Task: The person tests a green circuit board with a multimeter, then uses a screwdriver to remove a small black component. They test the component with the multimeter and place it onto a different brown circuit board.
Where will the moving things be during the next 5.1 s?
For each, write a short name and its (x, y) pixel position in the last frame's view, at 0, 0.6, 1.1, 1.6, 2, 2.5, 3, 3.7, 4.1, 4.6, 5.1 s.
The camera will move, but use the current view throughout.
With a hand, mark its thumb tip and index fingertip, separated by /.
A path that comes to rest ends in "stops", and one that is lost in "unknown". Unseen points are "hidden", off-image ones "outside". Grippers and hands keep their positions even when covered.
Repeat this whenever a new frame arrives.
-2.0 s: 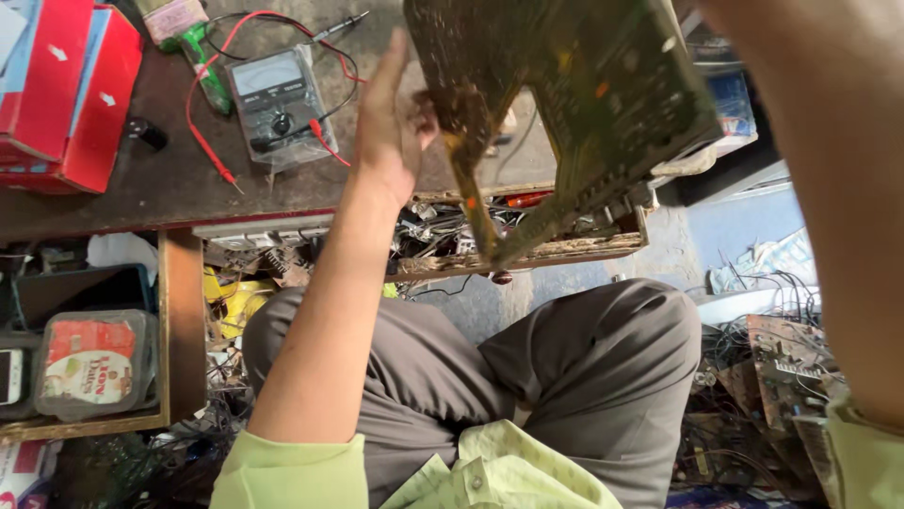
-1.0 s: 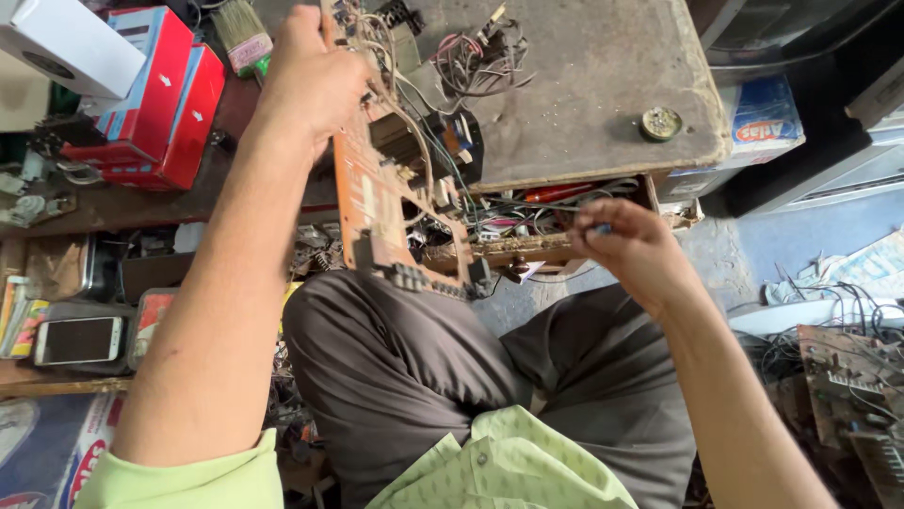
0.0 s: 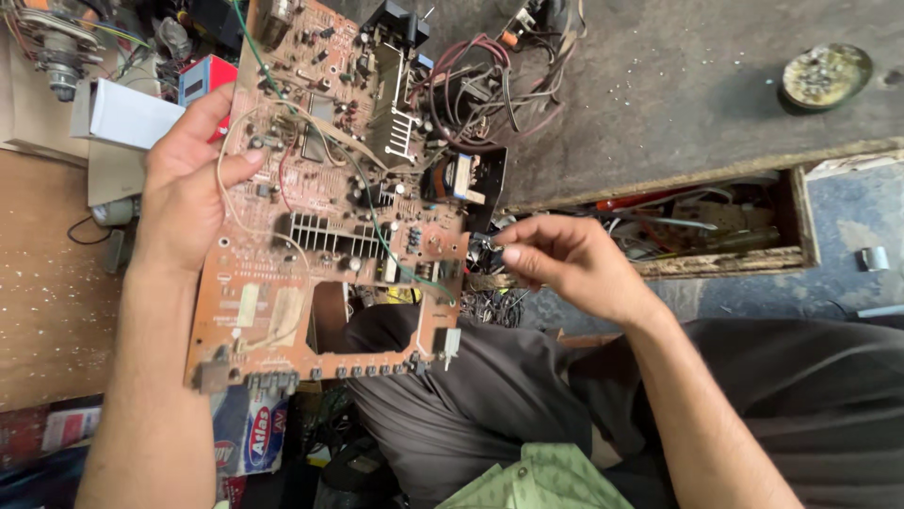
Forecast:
brown and green circuit board with attached wires: (339, 198) (335, 185) (334, 186) (345, 178) (353, 187) (337, 184) (343, 179) (343, 185) stops
small blue-black capacitor: (494, 249) (488, 274) (468, 292) (442, 199) (436, 171) (465, 171) (478, 148) (445, 154) (456, 141) (444, 139) hidden
left hand: (258, 157)/(258, 80) (254, 159)/(244, 84) (216, 133)/(233, 84) (376, 189)/(256, 38) (368, 114)/(283, 91) (315, 76)/(245, 44) (310, 53)/outside (297, 40)/outside (296, 41)/outside (279, 56)/(255, 11) (277, 59)/(251, 12)
right hand: (506, 259)/(494, 244) (490, 282)/(479, 270) (469, 299)/(447, 241) (450, 188)/(424, 132) (454, 162)/(413, 78) (449, 173)/(436, 151) (459, 137)/(446, 106) (432, 143)/(421, 117) (440, 124)/(447, 105) (424, 130)/(460, 114) (423, 135)/(458, 117)

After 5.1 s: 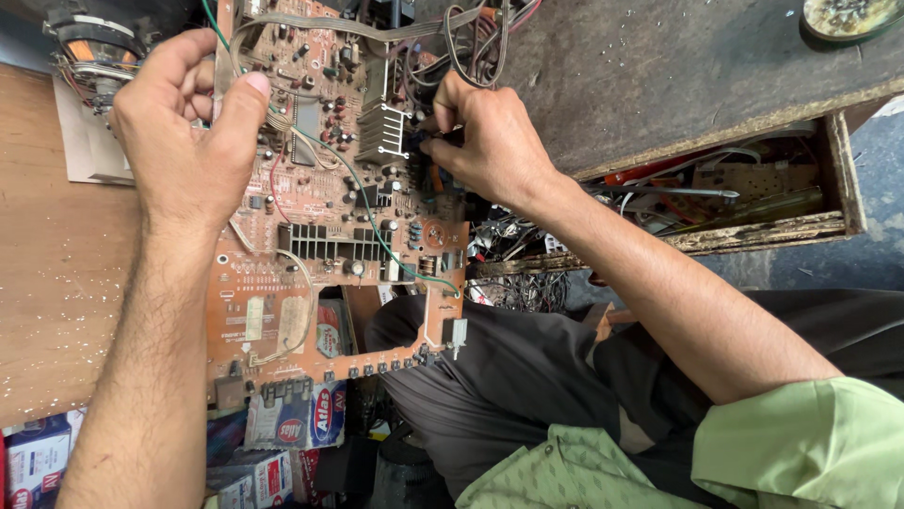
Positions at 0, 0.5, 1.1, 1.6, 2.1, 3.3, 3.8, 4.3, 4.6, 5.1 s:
brown and green circuit board with attached wires: (336, 191) (335, 194) (333, 196) (333, 203) (388, 222) outside (504, 49) (490, 135) (536, 154) (556, 138)
left hand: (249, 80)/(222, 36) (250, 79)/(226, 36) (260, 92)/(236, 46) (236, 43)/(241, 66) (325, 122)/(343, 124) unknown
right hand: (404, 131)/(432, 109) (407, 134)/(433, 111) (403, 140)/(412, 121) (412, 149)/(431, 125) (299, 126)/(300, 39) outside outside (680, 25)/(655, 4) (723, 40)/(698, 25) (732, 2)/outside

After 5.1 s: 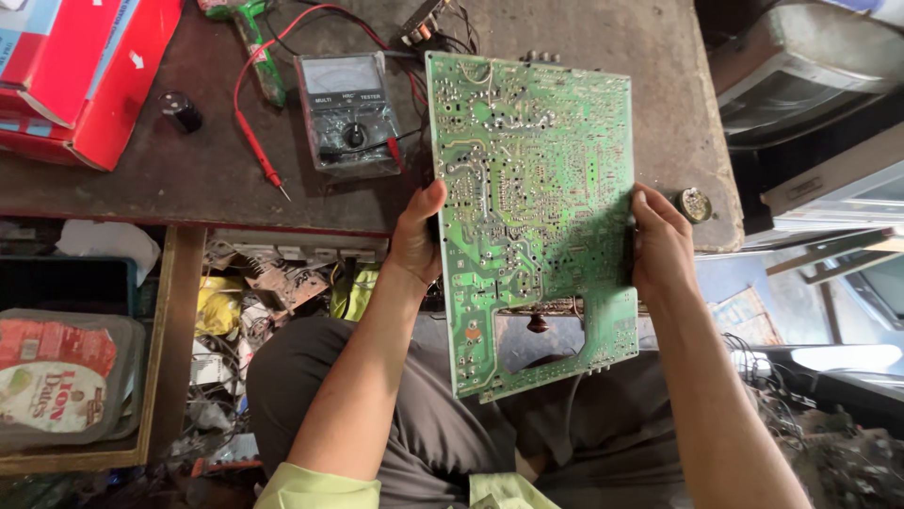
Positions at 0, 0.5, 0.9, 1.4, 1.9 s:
brown and green circuit board with attached wires: (537, 215) (526, 220) (525, 231) (517, 236) (517, 234)
left hand: (436, 175)/(481, 161) (442, 167)/(479, 163) (438, 181)/(472, 178) (427, 192)/(463, 191) (430, 184)/(466, 182)
right hand: (639, 187)/(623, 177) (774, 267)/(758, 254) (580, 293)/(571, 278) (492, 267)/(491, 254) (599, 323)/(588, 317)

